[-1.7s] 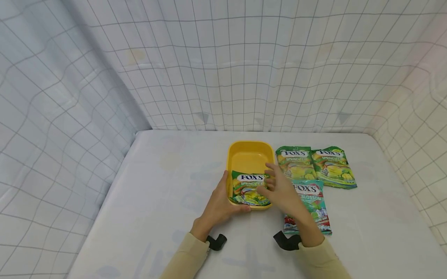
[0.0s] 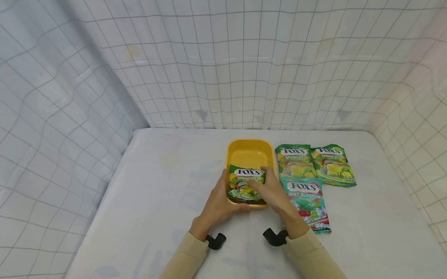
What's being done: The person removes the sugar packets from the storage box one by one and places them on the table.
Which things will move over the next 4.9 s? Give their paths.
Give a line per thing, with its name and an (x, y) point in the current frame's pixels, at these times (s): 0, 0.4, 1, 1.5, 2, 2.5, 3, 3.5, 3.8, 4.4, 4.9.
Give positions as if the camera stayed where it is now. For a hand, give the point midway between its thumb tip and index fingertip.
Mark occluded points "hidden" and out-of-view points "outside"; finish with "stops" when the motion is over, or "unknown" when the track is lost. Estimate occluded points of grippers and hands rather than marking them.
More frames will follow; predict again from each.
green and yellow Fox's candy packet: (247, 184) (246, 184) (246, 183) (246, 182) (246, 181) (249, 179) (254, 173) (266, 171) (272, 172) (290, 177) (313, 179)
right hand: (248, 172) (249, 173) (248, 172) (245, 172) (242, 174) (246, 173) (253, 167) (266, 167) (272, 169) (291, 173) (310, 173)

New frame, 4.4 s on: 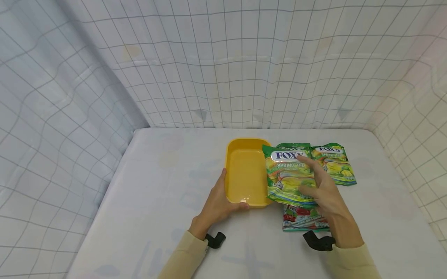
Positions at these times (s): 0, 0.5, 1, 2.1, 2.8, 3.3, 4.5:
green and yellow Fox's candy packet: (290, 176) (312, 178) (331, 182) (350, 199) (346, 203) stops
right hand: (290, 172) (309, 171) (329, 176) (346, 190) (342, 194) (338, 194) (349, 183)

